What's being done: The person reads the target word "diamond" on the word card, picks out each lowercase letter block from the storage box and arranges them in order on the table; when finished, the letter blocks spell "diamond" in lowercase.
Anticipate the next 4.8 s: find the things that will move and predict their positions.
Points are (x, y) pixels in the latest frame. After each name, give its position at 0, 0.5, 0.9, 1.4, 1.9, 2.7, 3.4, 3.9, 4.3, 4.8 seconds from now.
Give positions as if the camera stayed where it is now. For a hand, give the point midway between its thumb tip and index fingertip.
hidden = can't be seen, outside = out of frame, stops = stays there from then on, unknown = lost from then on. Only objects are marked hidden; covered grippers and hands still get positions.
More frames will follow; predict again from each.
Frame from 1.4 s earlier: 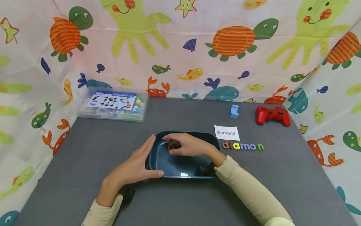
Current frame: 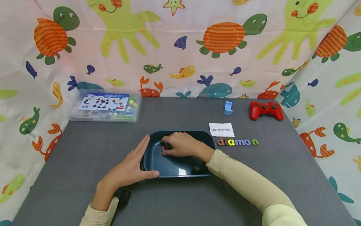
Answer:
red-brown lowercase letter d block: (164, 149) (164, 149) hidden hidden hidden (168, 138) (194, 129) (226, 122) (252, 126) (262, 138)
right hand: (164, 149) (164, 151) (164, 152) (164, 149) (164, 148) (168, 138) (196, 128) (228, 118) (251, 123) (263, 135)

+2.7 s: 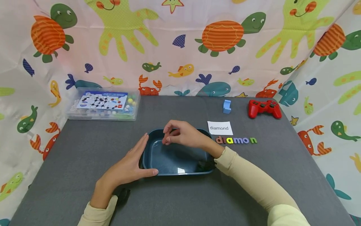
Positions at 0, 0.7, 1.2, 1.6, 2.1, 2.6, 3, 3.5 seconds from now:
red-brown lowercase letter d block: (167, 136) (193, 128) (225, 121) (250, 124) (261, 136) (260, 139) stops
right hand: (167, 137) (195, 126) (227, 117) (250, 121) (261, 133) (259, 137) stops

